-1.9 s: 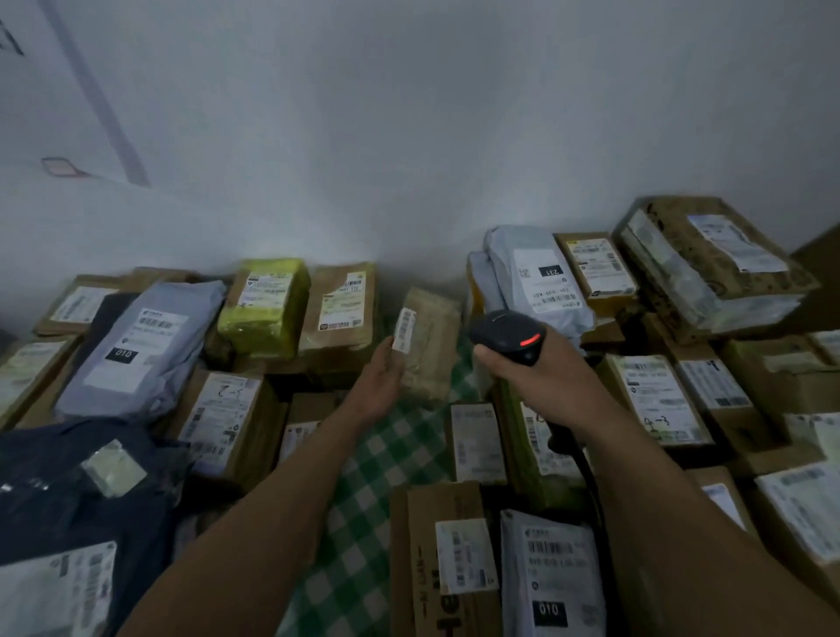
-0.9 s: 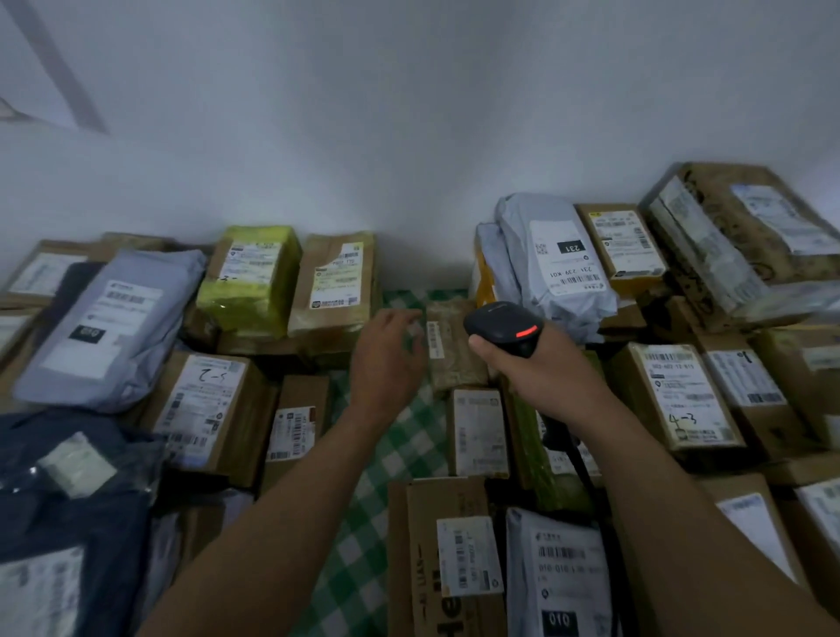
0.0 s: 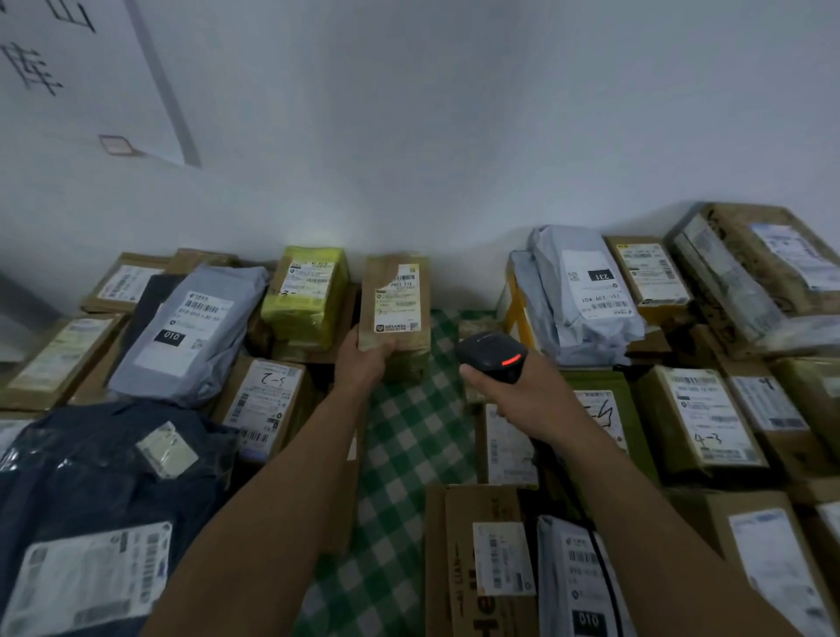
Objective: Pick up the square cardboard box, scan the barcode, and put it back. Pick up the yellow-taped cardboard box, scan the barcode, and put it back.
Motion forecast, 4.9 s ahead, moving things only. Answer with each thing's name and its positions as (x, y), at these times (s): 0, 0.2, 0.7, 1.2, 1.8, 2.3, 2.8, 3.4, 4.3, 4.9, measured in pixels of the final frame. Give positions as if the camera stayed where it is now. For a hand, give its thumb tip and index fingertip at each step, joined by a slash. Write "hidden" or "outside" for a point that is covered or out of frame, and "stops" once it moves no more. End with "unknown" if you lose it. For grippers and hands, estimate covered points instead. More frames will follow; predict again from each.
yellow-taped cardboard box with torn label: (395, 305) (399, 302) (473, 316) (461, 298) (431, 293) (432, 296) (479, 359) (497, 327) stops
small yellow-taped box with yellow-white label: hidden hidden (389, 334) (389, 334) (389, 334) (389, 334) (389, 334) (389, 334) (404, 335) (391, 314)
black handheld barcode scanner: (492, 356) (481, 352) (532, 333) (541, 331) (525, 336) (521, 335) (550, 344) (546, 340) (487, 346) (485, 339)
left hand: (392, 340)/(374, 324) (392, 345)/(378, 325) (472, 373)/(446, 350) (464, 356)/(411, 296) (448, 345)/(385, 290) (447, 352)/(384, 294) (468, 401)/(426, 351) (493, 354)/(469, 336) (431, 357)/(369, 332) (410, 345)/(363, 319)
right hand: (460, 367)/(477, 341) (450, 358)/(468, 337) (504, 344)/(524, 316) (508, 339)/(526, 313) (494, 339)/(504, 325) (493, 342)/(501, 326) (520, 347)/(523, 337) (520, 339)/(524, 331) (463, 348)/(472, 341) (455, 340)/(469, 335)

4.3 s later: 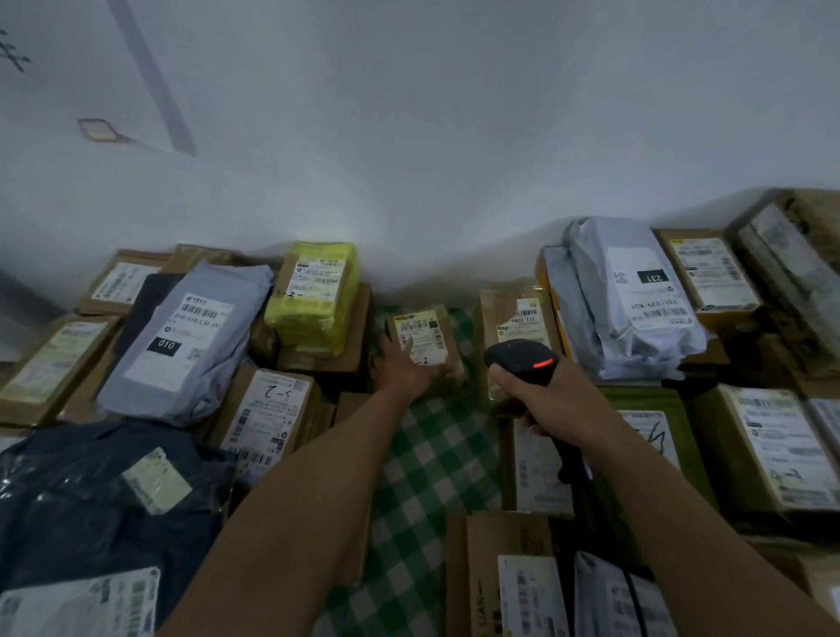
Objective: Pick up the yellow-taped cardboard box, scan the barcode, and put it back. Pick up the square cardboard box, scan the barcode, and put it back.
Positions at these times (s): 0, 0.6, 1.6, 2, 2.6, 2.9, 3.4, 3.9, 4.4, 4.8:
small yellow-taped box with yellow-white label: (425, 345) (412, 326) (486, 386) (492, 385) (486, 369) (522, 308) (540, 289) (531, 295) stops
long narrow cardboard box: (350, 420) (350, 420) (350, 420) (350, 420) (350, 420) (350, 420) (350, 420) (360, 448) (402, 477) (395, 440)
black handheld barcode scanner: (521, 361) (521, 355) (649, 409) (642, 472) (647, 461) (693, 424) (640, 381) (513, 459) (490, 500) (497, 484)
left hand: (453, 365)/(386, 335) (431, 355)/(379, 325) (500, 435)/(409, 338) (512, 433)/(420, 337) (496, 423)/(416, 341) (522, 345)/(472, 318) (523, 298)/(503, 291) (390, 485)/(360, 453) (409, 511)/(374, 457) (411, 480)/(378, 429)
right hand: (495, 364)/(504, 353) (487, 357)/(501, 348) (607, 428)/(606, 371) (593, 484)/(584, 438) (605, 475)/(591, 422) (650, 425)/(649, 397) (610, 380)/(600, 358) (478, 475)/(488, 438) (452, 506)/(466, 499) (463, 487)/(472, 474)

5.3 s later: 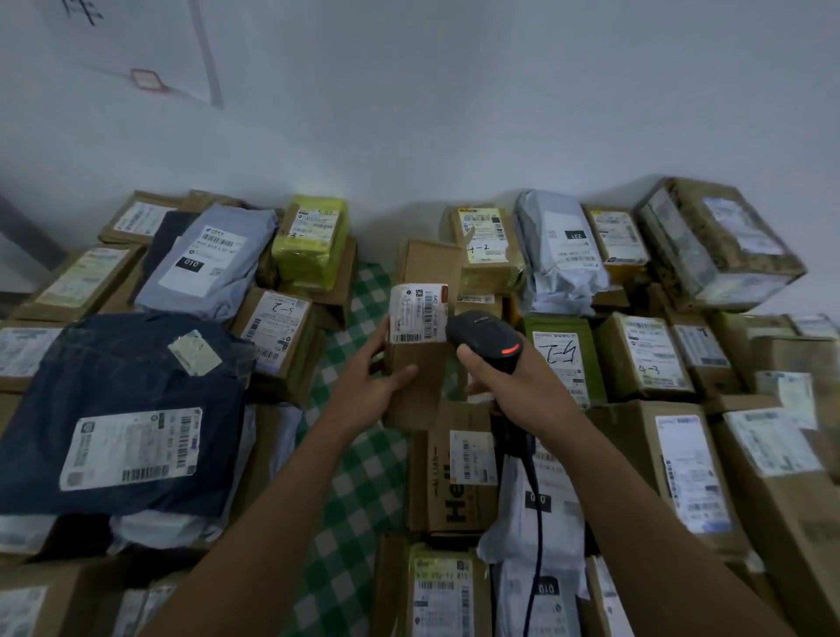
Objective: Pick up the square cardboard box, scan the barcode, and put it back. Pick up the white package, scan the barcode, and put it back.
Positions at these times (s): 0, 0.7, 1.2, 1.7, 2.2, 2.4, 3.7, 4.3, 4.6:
long narrow cardboard box: (421, 332) (414, 330) (419, 335) (480, 389) (503, 386) stops
dark blue plastic mailer: (129, 411) (129, 411) (129, 411) (129, 411) (129, 411) (129, 411) (159, 403) (103, 336) (133, 315)
black handheld barcode scanner: (486, 340) (492, 363) (503, 370) (567, 403) (581, 438) (574, 468) (173, 497) (162, 512) (199, 535)
left hand: (415, 364)/(394, 313) (399, 333)/(403, 296) (406, 336)/(410, 301) (475, 395)/(474, 379) (504, 395)/(482, 377) (468, 442)/(454, 422) (83, 436)/(18, 397) outside outside
right hand: (460, 348)/(467, 325) (463, 381)/(491, 350) (474, 392)/(496, 353) (534, 412)/(537, 389) (549, 448)/(555, 414) (548, 479)/(547, 445) (135, 496)/(142, 497) (109, 518)/(130, 489) (148, 534)/(160, 517)

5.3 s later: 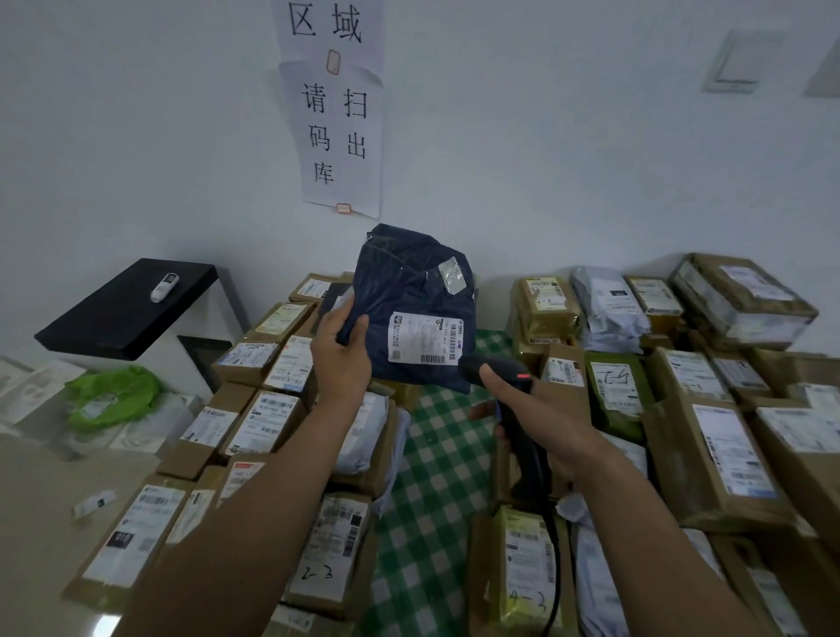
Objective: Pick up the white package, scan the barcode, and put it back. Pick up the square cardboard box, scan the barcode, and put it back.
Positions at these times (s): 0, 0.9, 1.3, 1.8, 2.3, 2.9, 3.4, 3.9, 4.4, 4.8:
dark blue plastic mailer: (416, 309) (605, 388) (602, 380) stops
white plastic package: (360, 432) (360, 432) (360, 432) (360, 420) (409, 396) (482, 394) (486, 382) (479, 389) (530, 474) (561, 554)
black handheld barcode scanner: (496, 372) (703, 420) (617, 409) (462, 397) (472, 391) (558, 386) (545, 400) (542, 405) (613, 449) (604, 503)
left hand: (363, 319)/(353, 296) (586, 405)/(550, 378) (510, 417)/(492, 391) (368, 437)/(334, 396) (430, 421)/(389, 391) (474, 398)/(440, 363) (485, 393)/(453, 357) (479, 400)/(448, 365) (518, 475)/(486, 448) (551, 540)/(521, 526)
right hand: (478, 365)/(474, 367) (686, 410)/(673, 412) (597, 396)/(585, 397) (443, 391)/(443, 391) (455, 382)/(453, 374) (529, 394)/(549, 373) (520, 409)/(529, 402) (518, 412)/(526, 404) (585, 456)/(584, 448) (579, 511)/(583, 493)

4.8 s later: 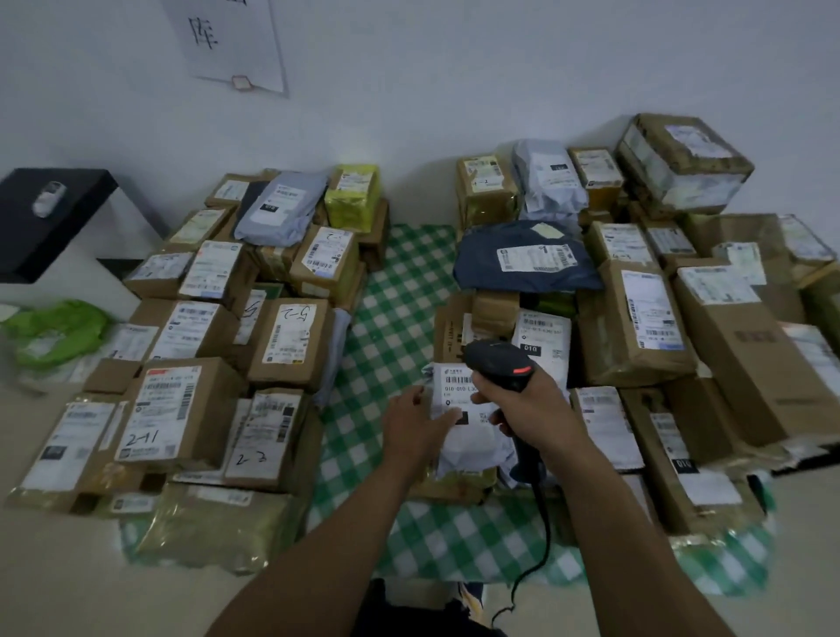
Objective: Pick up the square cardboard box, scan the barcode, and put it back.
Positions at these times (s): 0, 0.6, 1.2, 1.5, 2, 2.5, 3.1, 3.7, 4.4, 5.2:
white plastic package: (469, 416) (450, 424) stops
cardboard box marked 2-3: (265, 437) (262, 427) (267, 391) (272, 370) (247, 357) (271, 319) (264, 270) (252, 292) (369, 379) (385, 433)
black handheld barcode scanner: (499, 364) (352, 383) (328, 385) (335, 358) (298, 321) (295, 293) (306, 328) (288, 355) (396, 383) (385, 403)
left hand: (462, 407)/(438, 399) (275, 443)/(273, 418) (292, 404)/(251, 366) (260, 380)/(236, 337) (220, 352)/(220, 313) (254, 323)/(235, 255) (243, 283)/(258, 209) (229, 304)/(248, 234) (354, 388)/(338, 344) (355, 427)/(347, 398)
right hand: (474, 374)/(482, 358) (330, 399)/(333, 395) (296, 392)/(328, 368) (281, 382)/(319, 349) (272, 357)/(280, 317) (267, 321)/(284, 274) (277, 356)/(309, 311) (267, 384)/(289, 343) (369, 400)/(385, 374) (361, 421)/(384, 397)

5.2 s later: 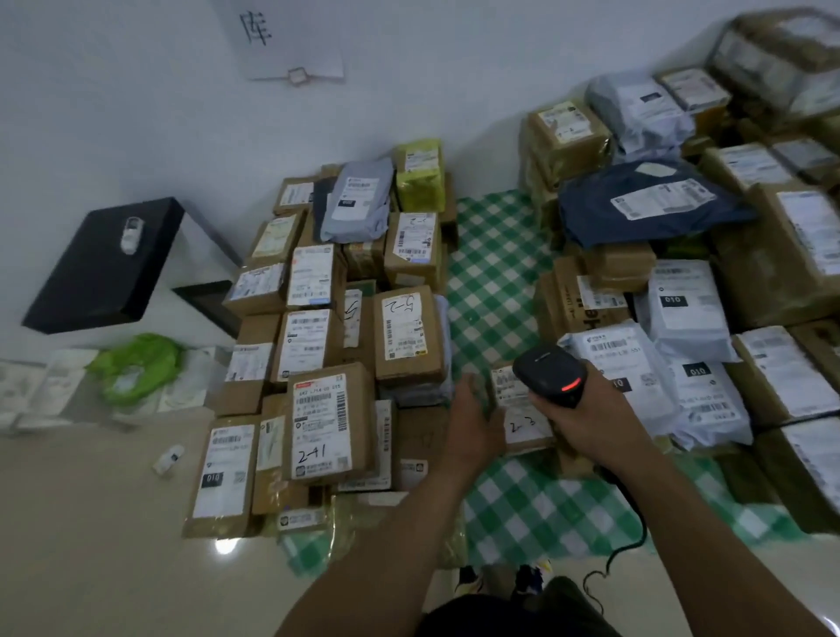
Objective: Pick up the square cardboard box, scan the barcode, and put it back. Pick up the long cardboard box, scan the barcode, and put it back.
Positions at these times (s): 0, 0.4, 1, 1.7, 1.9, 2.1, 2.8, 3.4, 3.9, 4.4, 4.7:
cardboard box marked 5-2: (406, 332) (394, 332) (422, 324) (433, 277) (433, 269) (425, 258) (435, 215) (433, 222) (475, 252) (498, 293) (498, 308)
black handheld barcode scanner: (550, 376) (471, 330) (483, 318) (492, 260) (490, 252) (487, 245) (490, 224) (484, 221) (542, 232) (553, 261) (547, 256)
left hand: (503, 407)/(482, 378) (413, 376)/(387, 347) (439, 361)/(386, 348) (405, 286)/(370, 270) (397, 256)/(377, 239) (392, 229)/(371, 211) (405, 221)/(371, 172) (410, 235)/(381, 185) (466, 273)/(433, 260) (495, 311)/(485, 299) (504, 336)/(508, 328)
right hand: (529, 398)/(546, 369) (456, 355)/(462, 342) (464, 339)/(469, 325) (470, 282)/(483, 253) (464, 273)/(477, 246) (461, 267)/(475, 241) (468, 240)/(472, 235) (462, 238)/(468, 226) (516, 246)/(523, 232) (530, 273)/(541, 265) (528, 271)/(533, 261)

